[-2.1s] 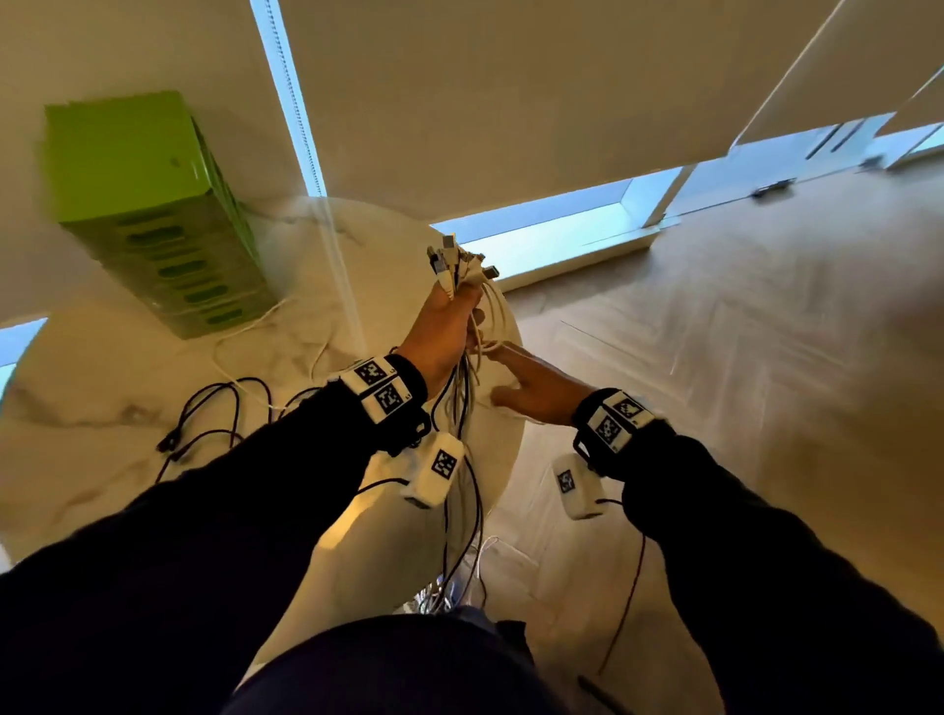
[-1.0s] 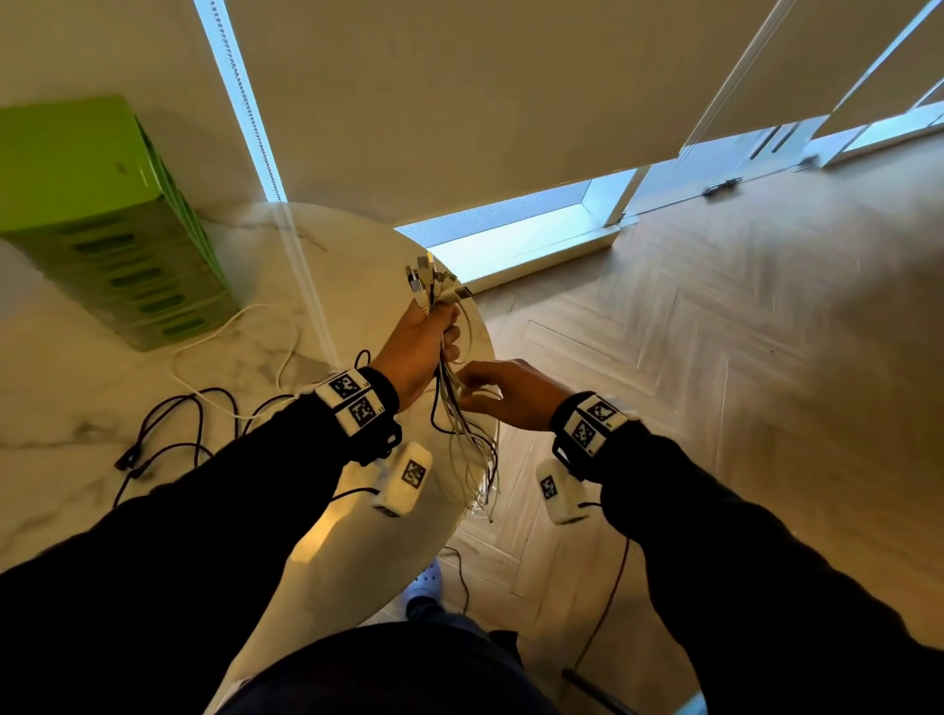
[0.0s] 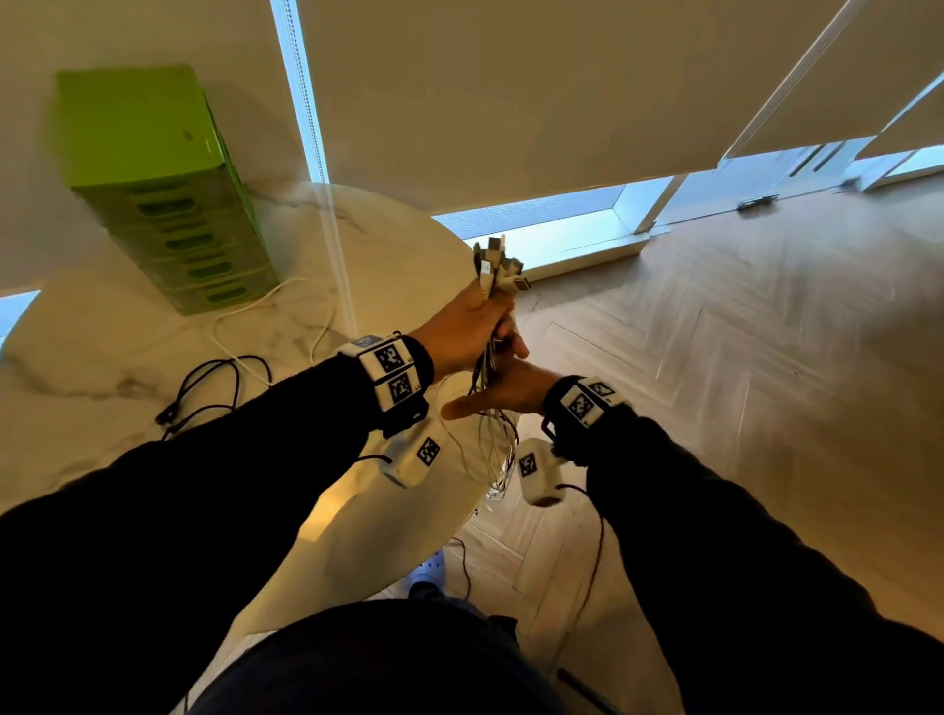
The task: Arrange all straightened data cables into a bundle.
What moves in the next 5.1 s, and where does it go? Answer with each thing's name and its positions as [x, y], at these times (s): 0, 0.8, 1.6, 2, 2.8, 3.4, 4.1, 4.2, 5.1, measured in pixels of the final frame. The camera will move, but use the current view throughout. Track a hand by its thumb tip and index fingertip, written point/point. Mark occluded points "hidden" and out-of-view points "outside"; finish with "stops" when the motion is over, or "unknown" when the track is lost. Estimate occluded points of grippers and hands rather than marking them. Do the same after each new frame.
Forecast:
bundle of black and white data cables: [487, 361] [477, 339] [552, 356] [663, 329] [496, 372] [263, 386] [291, 411] [293, 405] [305, 443]
white USB cable: [258, 305] [258, 305] [258, 305] [258, 305] [258, 305] [258, 305] [231, 297] [219, 290] [283, 311]
left hand: [515, 280]/[507, 312] [478, 242]/[487, 247] [569, 426]/[561, 417] [655, 388]/[621, 378] [495, 293]/[485, 346] [245, 308]/[209, 322] [253, 317]/[256, 314] [262, 311]/[267, 311] [294, 368]/[294, 361]
right hand: [444, 411]/[445, 370] [495, 485]/[486, 428] [529, 310]/[559, 323] [670, 268]/[691, 283] [498, 437]/[523, 435] [413, 440]/[378, 420] [282, 316]/[283, 320] [272, 313]/[278, 318] [304, 305]/[303, 298]

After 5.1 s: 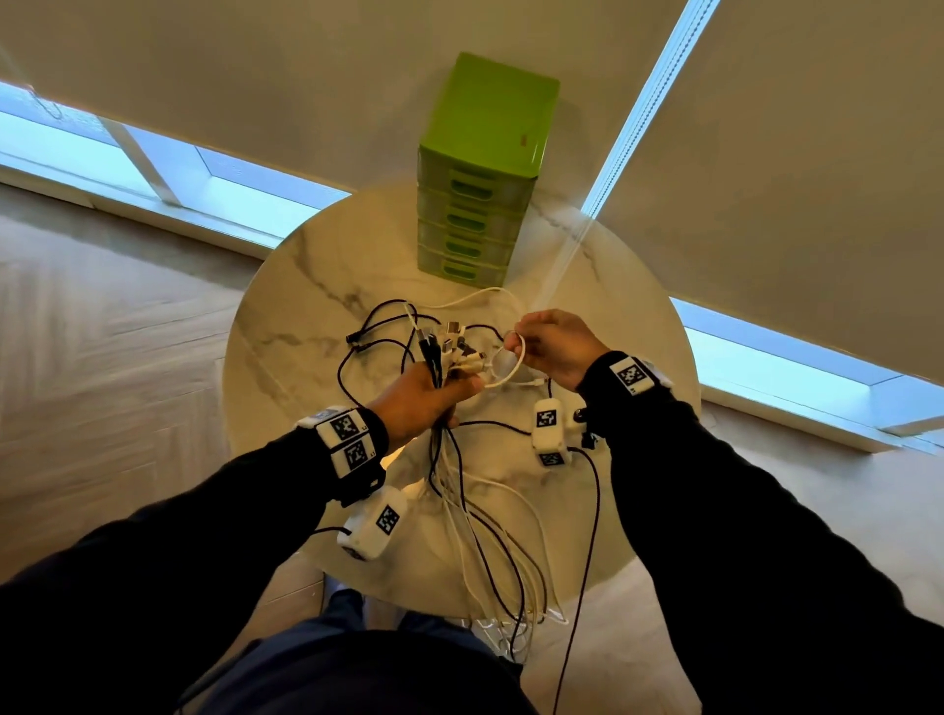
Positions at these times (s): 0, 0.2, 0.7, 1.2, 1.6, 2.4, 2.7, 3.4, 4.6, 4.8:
bundle of black and white data cables: [445, 450] [446, 451] [487, 432] [515, 432] [502, 414] [466, 397] [454, 380] [442, 393] [434, 376] [455, 381]
white USB cable: [519, 351] [531, 337] [545, 371] [542, 392] [531, 425] [461, 322] [459, 376] [434, 255] [507, 307] [531, 336]
left hand: [480, 382]/[482, 374] [490, 386]/[494, 382] [489, 339]/[479, 346] [542, 322]/[545, 342] [523, 294]/[537, 304] [494, 272]/[509, 312] [457, 248]/[467, 269] [467, 263]/[487, 293] [446, 253]/[446, 251] [485, 258]/[492, 273]
right hand: [520, 328]/[523, 322] [537, 331]/[540, 331] [555, 335]/[551, 333] [536, 385]/[532, 406] [547, 423]/[541, 474] [486, 321]/[470, 347] [497, 387]/[505, 426] [488, 250]/[472, 290] [540, 283]/[525, 280] [542, 300]/[536, 297]

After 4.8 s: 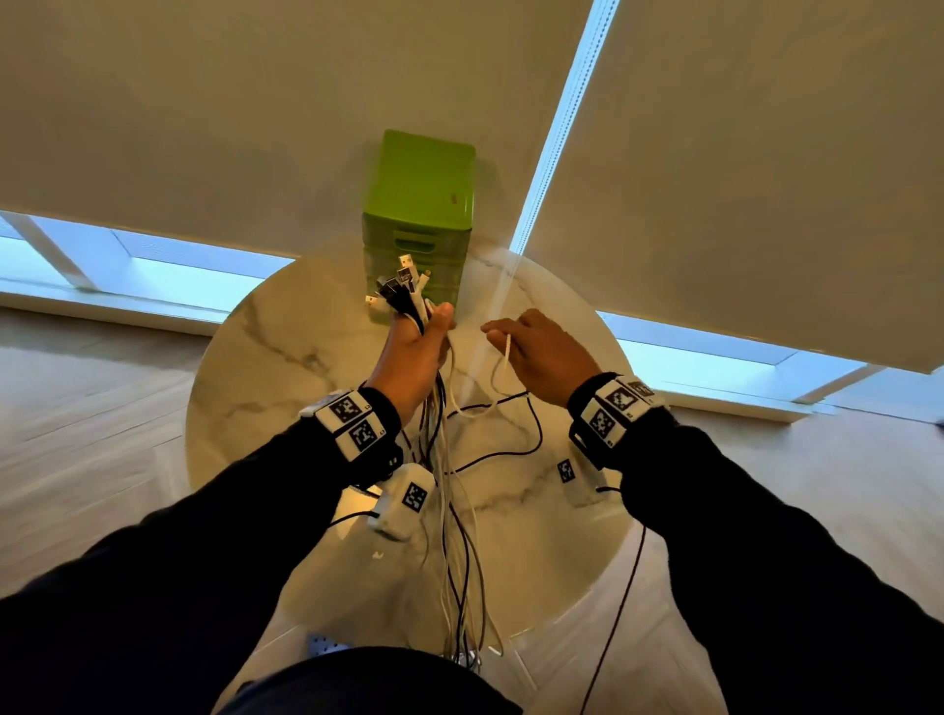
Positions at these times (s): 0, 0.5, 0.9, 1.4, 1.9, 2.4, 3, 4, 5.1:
bundle of black and white data cables: [432, 416] [451, 441] [409, 441] [419, 435] [461, 426] [593, 469] [602, 494] [588, 484] [667, 510]
white USB cable: [501, 361] [537, 380] [458, 380] [478, 367] [484, 384] [596, 553] [721, 475] [685, 549] hidden
left hand: [442, 304]/[451, 315] [488, 337]/[487, 354] [416, 333]/[422, 348] [438, 327]/[444, 345] [486, 322]/[481, 347] [644, 386]/[630, 401] [653, 395]/[646, 416] [622, 380]/[613, 417] [732, 468]/[710, 493]
right hand: [496, 332]/[490, 331] [503, 338]/[514, 330] [495, 401]/[496, 404] [423, 390]/[419, 344] [535, 383]/[530, 380] [676, 572]/[673, 537] [713, 488]/[697, 497] [687, 579]/[694, 544] [616, 570]/[630, 531]

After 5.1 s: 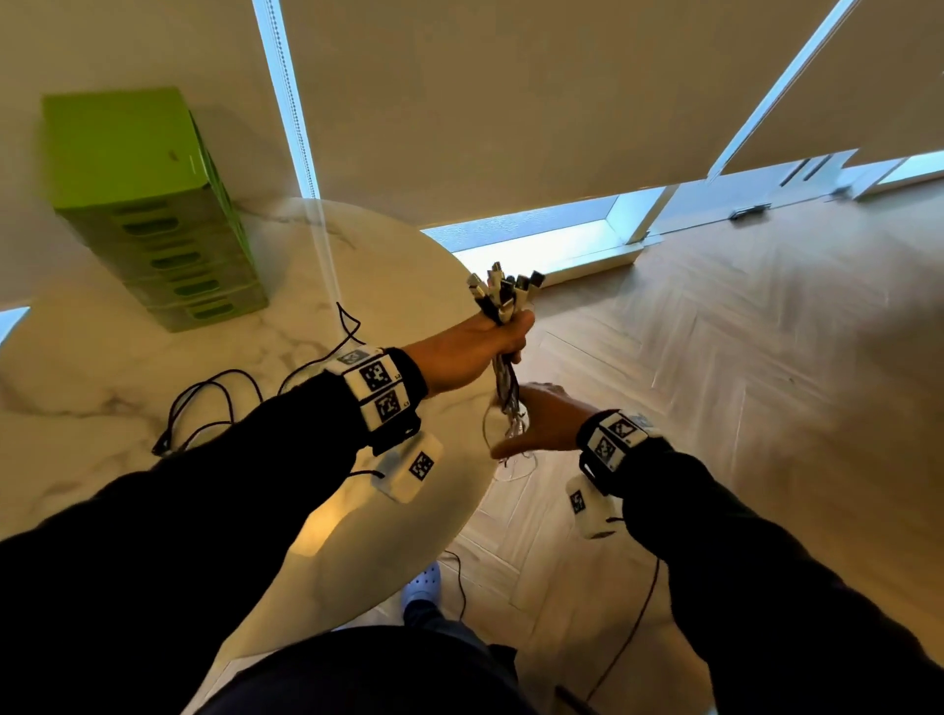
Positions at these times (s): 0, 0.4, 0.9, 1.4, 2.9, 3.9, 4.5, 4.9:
bundle of black and white data cables: [506, 376] [536, 371] [601, 332] [603, 342] [146, 476] [151, 441] stops
black USB cable: [221, 398] [221, 398] [221, 398] [221, 398] [175, 435] [116, 419] [142, 395] [160, 329]
left hand: [529, 313]/[524, 344] [550, 333]/[547, 314] [588, 348]/[564, 353] [578, 324]/[574, 315] [32, 409]/[56, 424] [54, 354]/[100, 377] [9, 356]/[46, 372] [38, 334]/[68, 355]
right hand: [490, 447]/[496, 409] [531, 333]/[526, 359] [607, 304]/[619, 323] [595, 292]/[614, 298] [187, 406]/[176, 411] [100, 371]/[102, 378] [187, 393]/[215, 408] [210, 313]/[235, 322]

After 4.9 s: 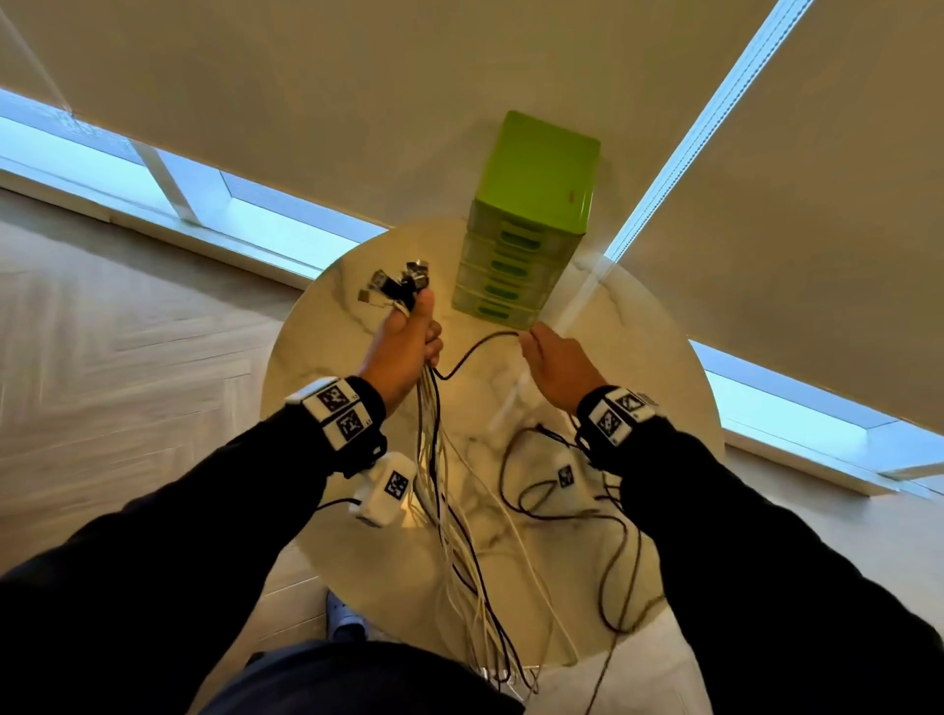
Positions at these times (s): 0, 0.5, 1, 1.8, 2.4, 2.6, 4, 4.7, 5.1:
bundle of black and white data cables: [429, 413] [444, 402] [433, 408] [410, 400] [433, 425] [436, 421] [401, 401] [438, 430] [424, 413]
black USB cable: [519, 354] [486, 438] [524, 365] [488, 395] [472, 306] [466, 402] [495, 379] [498, 323] [487, 363]
left hand: [426, 292]/[431, 317] [411, 278]/[432, 306] [441, 282]/[442, 315] [377, 295]/[373, 310] [447, 290]/[458, 317] [451, 295]/[463, 313] [398, 285]/[390, 304] [470, 323]/[479, 339] [441, 293]/[439, 317]
right hand: [522, 336]/[527, 350] [446, 361]/[451, 376] [524, 343]/[532, 361] [489, 396]/[492, 416] [478, 310]/[479, 332] [444, 343]/[433, 349] [500, 383]/[517, 408] [478, 334]/[470, 353] [503, 371]/[522, 401]

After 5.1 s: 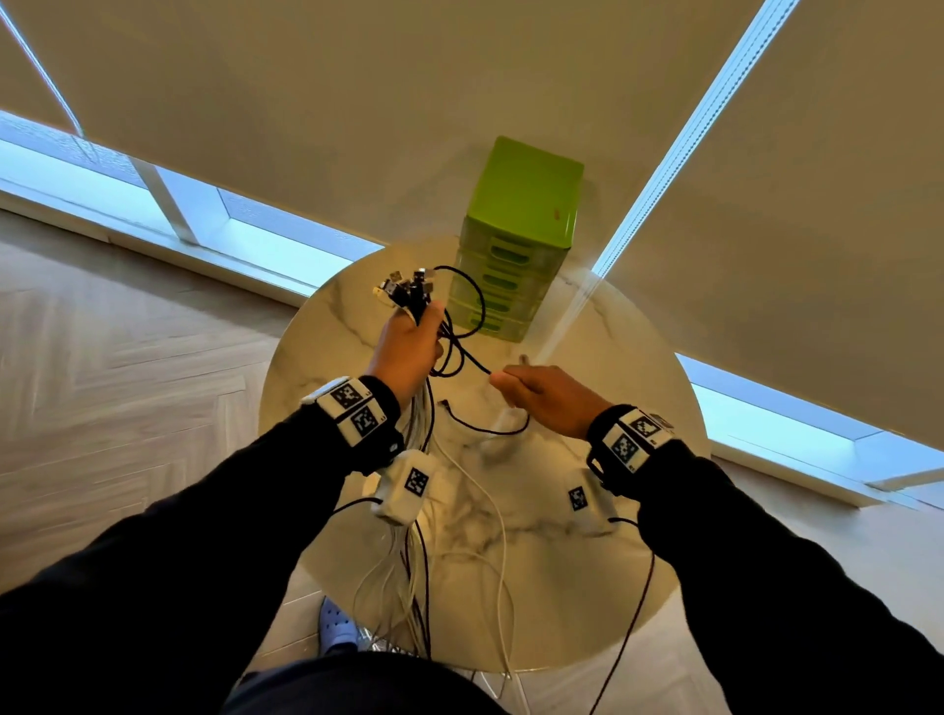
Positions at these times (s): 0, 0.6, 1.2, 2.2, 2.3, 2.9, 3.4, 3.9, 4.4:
bundle of black and white data cables: [420, 416] [426, 405] [385, 388] [639, 535] [655, 562] [676, 558] [661, 546] [649, 532] [623, 520]
black USB cable: [479, 366] [482, 361] [478, 377] [705, 566] [724, 595] [737, 571] [725, 532] [709, 561] [699, 493]
left hand: [436, 302]/[435, 325] [440, 292]/[436, 312] [394, 275]/[387, 295] [729, 456]/[722, 470] [749, 486]/[739, 501] [762, 472]/[750, 489] [751, 453]/[735, 473] [713, 426]/[707, 451] [684, 409]/[671, 441]
right hand: [495, 375]/[513, 404] [547, 422]/[559, 373] [498, 420]/[505, 432] [748, 658]/[732, 635] [712, 661]/[707, 599] [744, 649]/[739, 679] [704, 523]/[733, 511] [721, 682]/[765, 638] [703, 504]/[700, 522]

